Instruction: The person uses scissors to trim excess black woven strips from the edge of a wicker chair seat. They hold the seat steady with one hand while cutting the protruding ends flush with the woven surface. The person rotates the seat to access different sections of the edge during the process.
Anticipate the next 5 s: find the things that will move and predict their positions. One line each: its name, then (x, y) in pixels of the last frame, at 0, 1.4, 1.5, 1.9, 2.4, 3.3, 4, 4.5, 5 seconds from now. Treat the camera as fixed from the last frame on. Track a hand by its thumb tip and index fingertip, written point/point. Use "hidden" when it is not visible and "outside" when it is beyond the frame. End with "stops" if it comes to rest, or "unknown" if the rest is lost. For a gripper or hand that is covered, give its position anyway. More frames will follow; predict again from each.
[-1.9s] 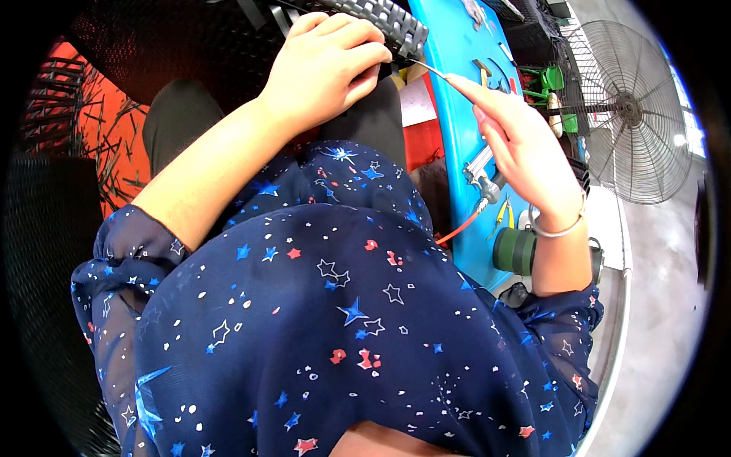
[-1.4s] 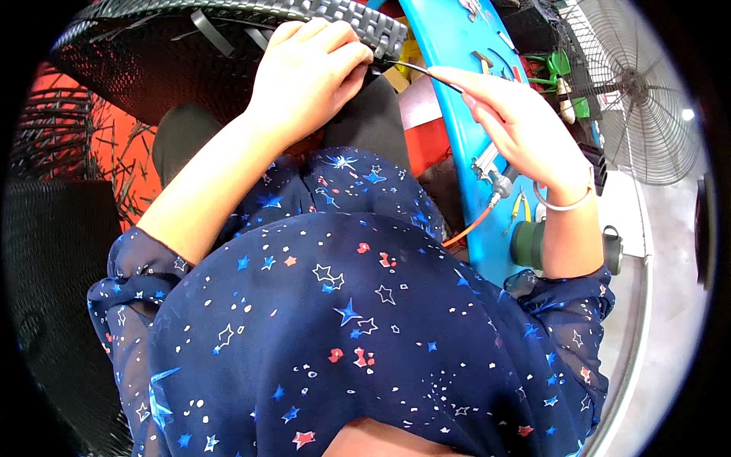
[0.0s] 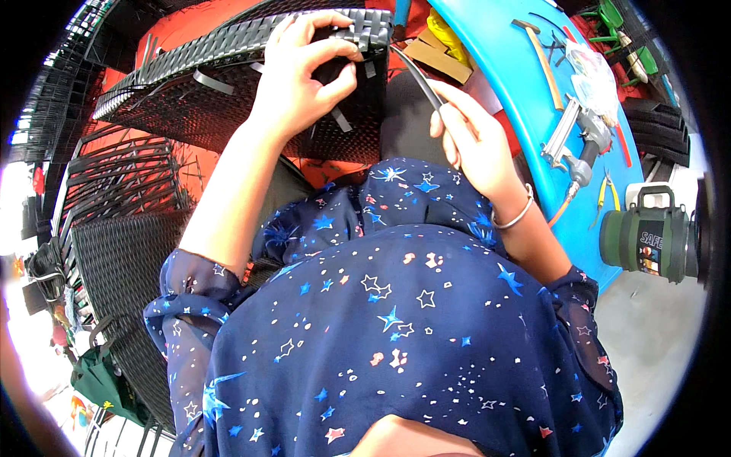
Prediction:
black woven wicker seat panel: (234, 91) (235, 104) (235, 105) (233, 109) (215, 111) (223, 114) (217, 122) (209, 144) (206, 140)
pointed metal blade tool: (429, 94) (436, 104) (436, 104) (447, 120) (447, 126) (418, 89) (405, 98) (397, 102) (393, 102)
left hand: (346, 68)/(353, 54) (358, 87)/(363, 68) (358, 88)/(363, 68) (358, 90)/(362, 71) (358, 123)/(365, 102) (335, 182)/(296, 109) (290, 178)/(280, 115) (282, 221)/(274, 146) (297, 206)/(322, 154)
right hand: (441, 112)/(426, 87) (449, 122)/(431, 90) (449, 121)/(431, 90) (453, 121)/(432, 97) (464, 131)/(443, 101) (384, 130)/(397, 85) (368, 159)/(380, 97) (357, 197)/(371, 110) (354, 199)/(366, 114)

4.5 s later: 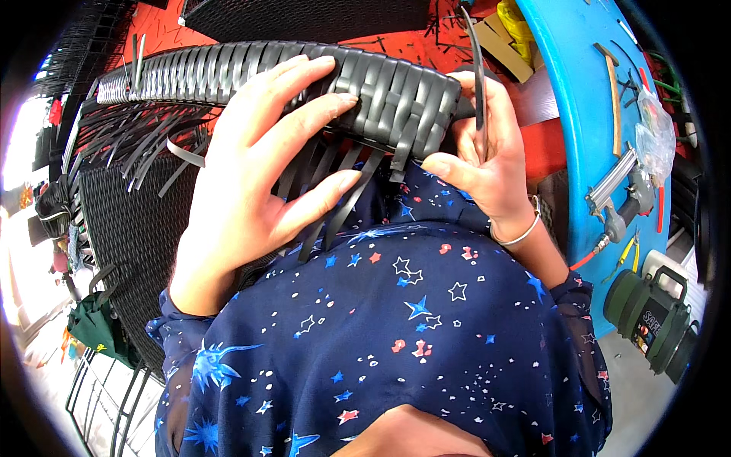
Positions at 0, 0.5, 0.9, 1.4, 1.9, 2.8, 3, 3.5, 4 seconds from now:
black woven wicker seat panel: (268, 78) (266, 74) (281, 75) (296, 79) (281, 80) (255, 141) (260, 145) (251, 143) (221, 142)
pointed metal blade tool: (480, 86) (478, 85) (475, 89) (462, 90) (478, 76) (382, 158) (373, 196) (376, 135) (602, 78)
left hand: (334, 173)/(344, 98) (352, 161)/(394, 121) (350, 158)/(387, 133) (341, 168)/(366, 149) (349, 163)/(372, 149) (288, 219)/(273, 155) (270, 226)/(262, 163) (245, 203)/(258, 168) (269, 182)/(279, 157)
right hand: (413, 166)/(450, 82) (410, 169)/(445, 85) (407, 175)/(440, 89) (390, 185)/(423, 100) (425, 149)/(418, 65) (408, 246)/(353, 178) (410, 273)/(347, 204) (394, 187)/(370, 140) (601, 93)/(595, 65)

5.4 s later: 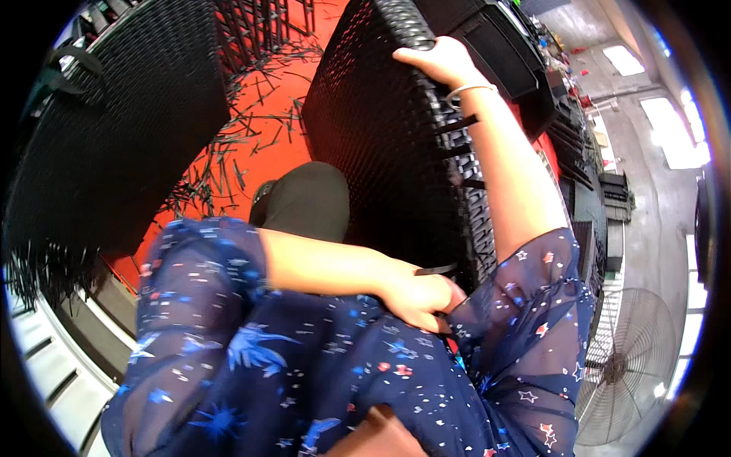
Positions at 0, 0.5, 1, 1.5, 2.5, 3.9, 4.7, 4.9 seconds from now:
black woven wicker seat panel: (400, 149) (500, 207) (514, 207) (439, 176) (442, 200) (477, 202) (479, 181) (473, 174)
left hand: (444, 328)/(464, 323) (358, 211)/(352, 240) (386, 136)/(393, 153) (359, 61)/(352, 76) (378, 251)/(399, 249) (378, 193)/(419, 166) (359, 186)/(405, 154) (346, 179)/(394, 142)
right hand: (394, 58)/(423, 58) (659, 242)/(645, 214) (636, 269)/(628, 257) (515, 258)/(505, 250) (485, 267)/(455, 262) (494, 273)/(489, 267) (473, 275)/(470, 268) (463, 266)/(458, 260)

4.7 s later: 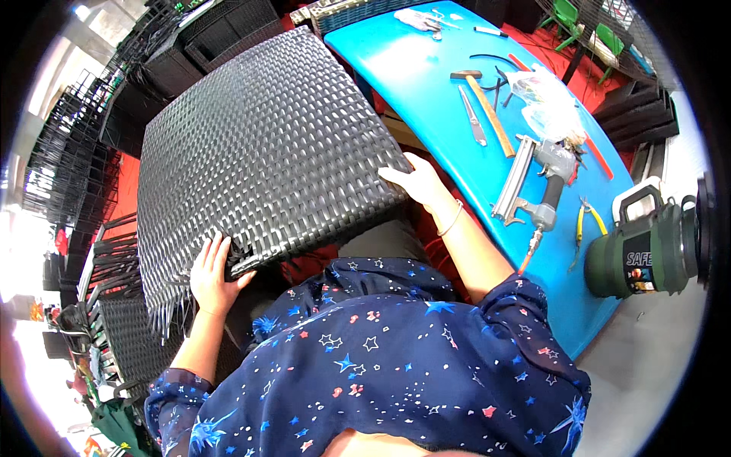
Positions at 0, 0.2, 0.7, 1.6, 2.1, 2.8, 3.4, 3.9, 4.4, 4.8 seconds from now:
black woven wicker seat panel: (263, 160) (257, 165) (273, 163) (276, 218) (316, 250) (275, 138) (286, 232) (292, 238) (295, 241) (299, 238)
pointed metal blade tool: (473, 117) (473, 117) (473, 117) (473, 117) (490, 99) (508, 82) (479, 92) (368, 231) (365, 226) (375, 231)
left hand: (250, 273)/(225, 239) (241, 284)/(214, 250) (255, 273)/(234, 238) (249, 282)/(224, 256) (273, 289)/(258, 265) (283, 240)/(264, 214) (283, 238)/(265, 224) (285, 231)/(271, 226) (294, 228)/(279, 223) (300, 226)/(284, 223)
right hand: (378, 172)/(382, 163) (364, 180)/(370, 173) (388, 178)/(401, 167) (399, 153)/(404, 139) (443, 153)/(445, 142) (511, 105)/(522, 100) (492, 104)/(495, 113) (394, 238)/(370, 228) (389, 232)/(362, 226) (396, 240)/(371, 230)

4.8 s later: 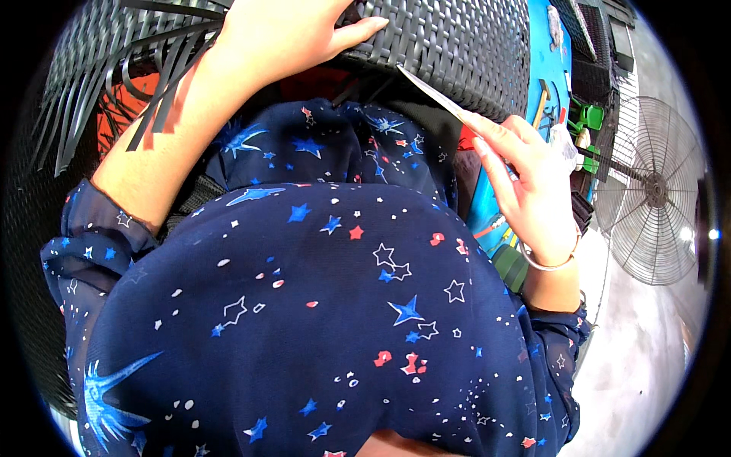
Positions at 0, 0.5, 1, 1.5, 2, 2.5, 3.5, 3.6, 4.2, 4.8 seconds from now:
black woven wicker seat panel: (348, 29) (370, 24) (366, 11) (350, 9) outside outside outside outside outside outside
pointed metal blade tool: (459, 113) (482, 124) (473, 122) (460, 114) (457, 100) (434, 111) (424, 96) (422, 94) (443, 102) (450, 92)
left hand: (375, 22)/outside (398, 27)/(369, 4) (400, 25)/(373, 4) (367, 24)/(345, 12) (348, 21)/(317, 17) (354, 13)/(328, 11) (362, 8)/(338, 6) (362, 7)/(339, 7) (365, 5)/(337, 5) (368, 8)/(338, 10)
right hand: (482, 144)/(467, 112) (496, 150)/(485, 121) (472, 146)/(464, 119) (452, 133)/(442, 110) (436, 110)/(431, 93) (412, 131)/(412, 109) (412, 116)/(412, 94) (409, 114)/(409, 90) (440, 128)/(440, 105) (440, 121)/(441, 94)

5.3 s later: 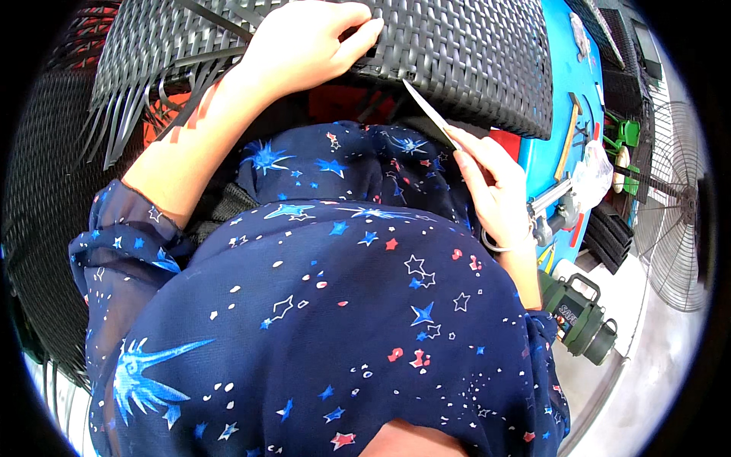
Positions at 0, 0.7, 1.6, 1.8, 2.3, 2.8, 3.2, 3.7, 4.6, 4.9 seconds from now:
black woven wicker seat panel: (343, 29) (330, 23) (342, 6) (346, 11) (347, 8) (356, 9) stops
pointed metal blade tool: (443, 126) (449, 108) (458, 112) (460, 113) (449, 105) (439, 101) (431, 102) (449, 110) (432, 112) (440, 91)
left hand: (375, 30)/(346, 37) (387, 29)/(360, 30) (396, 30)/(373, 30) (398, 30)/(376, 29) (389, 29)/(366, 26) (374, 26)/(346, 26) (367, 18)/(336, 29) (372, 17)/(336, 27) (370, 18)/(342, 25) (375, 23)/(344, 30)
right hand: (456, 155)/(452, 129) (469, 136)/(459, 111) (477, 141)/(464, 113) (474, 140)/(464, 112) (466, 132)/(456, 109) (451, 125)/(443, 103) (436, 125)/(430, 98) (459, 138)/(451, 112) (439, 133)/(431, 103) (456, 104)/(453, 86)

